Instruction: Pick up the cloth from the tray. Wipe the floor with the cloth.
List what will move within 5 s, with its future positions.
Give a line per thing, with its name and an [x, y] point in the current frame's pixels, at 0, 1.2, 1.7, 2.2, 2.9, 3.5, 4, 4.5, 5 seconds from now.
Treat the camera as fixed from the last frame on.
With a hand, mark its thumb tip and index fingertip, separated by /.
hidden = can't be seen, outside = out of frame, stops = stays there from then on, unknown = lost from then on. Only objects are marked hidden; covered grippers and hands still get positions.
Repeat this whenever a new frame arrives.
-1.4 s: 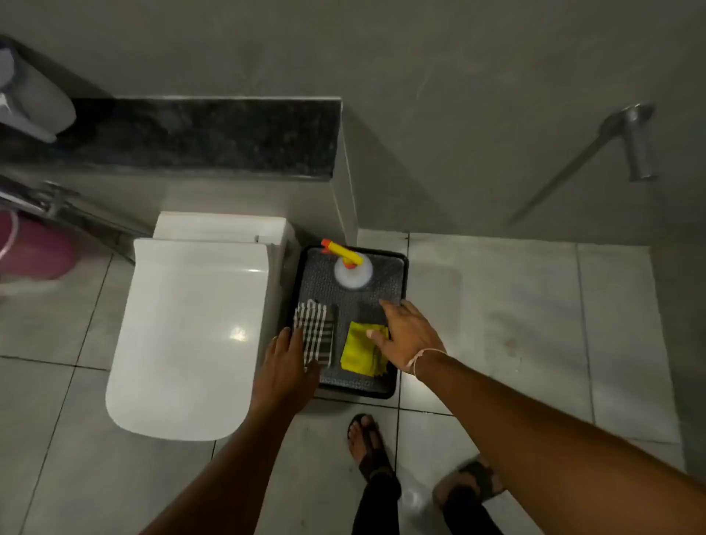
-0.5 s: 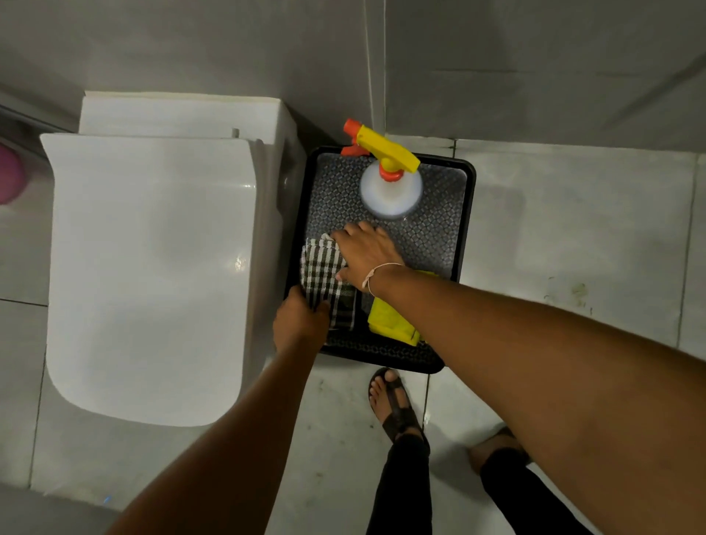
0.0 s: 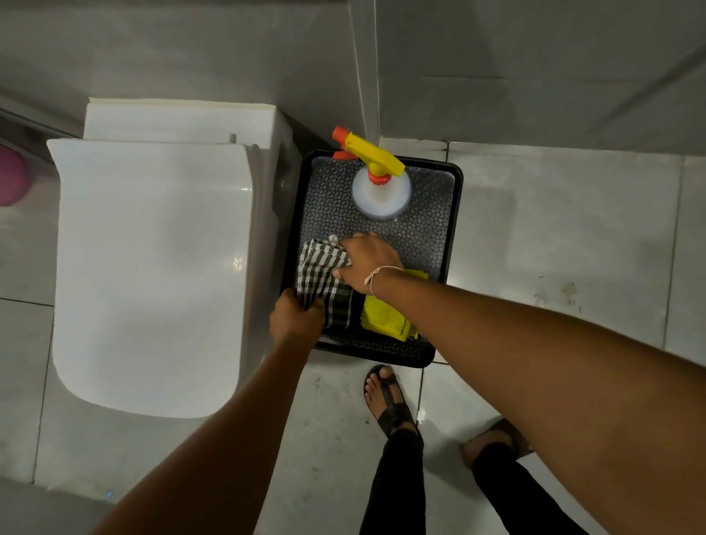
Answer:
black and white checkered cloth: [325, 282] [688, 351] [623, 347] [600, 331] [618, 295] [544, 298] [583, 287] [574, 295] [550, 306]
left hand: [321, 299]/[309, 295] [653, 362]/[622, 341] [546, 336]/[529, 308] [503, 308]/[487, 280] [502, 301]/[481, 268] [498, 304]/[479, 269] [496, 305]/[480, 268] stops
right hand: [332, 270]/[343, 245] [668, 325]/[646, 328] [626, 333]/[616, 337] [602, 322]/[603, 316] [616, 300]/[624, 281] [534, 311]/[523, 290] [571, 296]/[563, 276] [560, 307]/[555, 284] [538, 323]/[527, 298]

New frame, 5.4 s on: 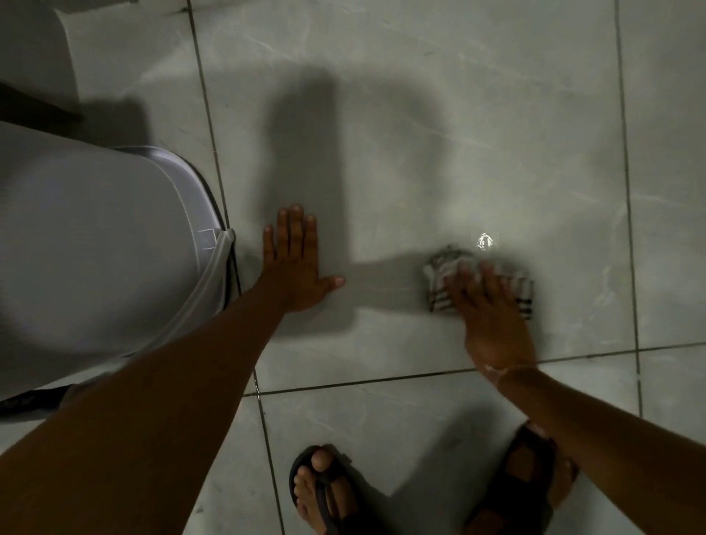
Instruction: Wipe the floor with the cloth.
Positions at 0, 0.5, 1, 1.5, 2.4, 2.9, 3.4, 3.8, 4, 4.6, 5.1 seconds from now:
black and white checkered cloth: [479, 285] [466, 305] [461, 311] [433, 283] [472, 280] [438, 309] [417, 275] [446, 245] [442, 265] [431, 281] [405, 278]
right hand: [486, 319]/[451, 274] [485, 336]/[443, 298] [482, 343]/[438, 308] [446, 314]/[410, 278] [503, 301]/[463, 277] [477, 330]/[429, 310] [446, 302]/[407, 277] [460, 287]/[431, 245] [467, 295]/[428, 264] [469, 319]/[421, 290] [436, 312]/[393, 283]

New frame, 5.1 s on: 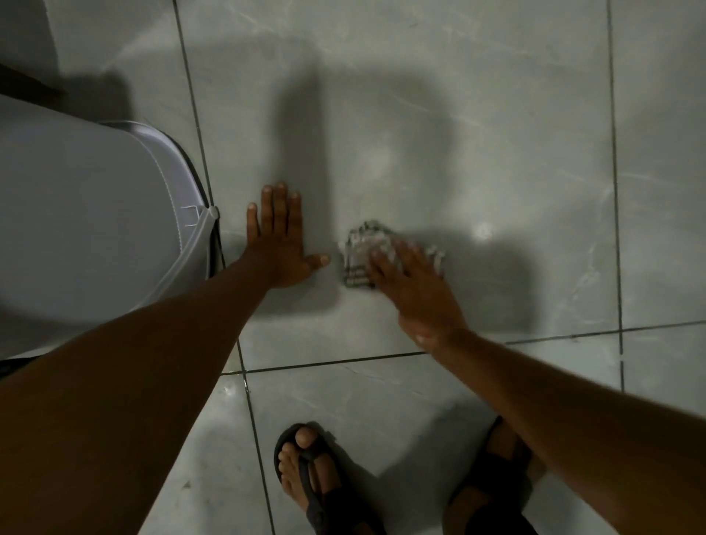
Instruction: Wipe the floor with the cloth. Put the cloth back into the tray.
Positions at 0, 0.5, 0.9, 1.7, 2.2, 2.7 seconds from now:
black and white checkered cloth: [389, 256] [476, 167] [388, 283] [454, 297] hidden hidden
left hand: [327, 256]/[292, 193] [327, 256]/[292, 193] [326, 255]/[290, 193] [408, 307]/[401, 192] outside unknown
right hand: [419, 289]/[377, 261] [475, 214]/[464, 165] [422, 307]/[377, 288] [480, 264]/[431, 247] unknown

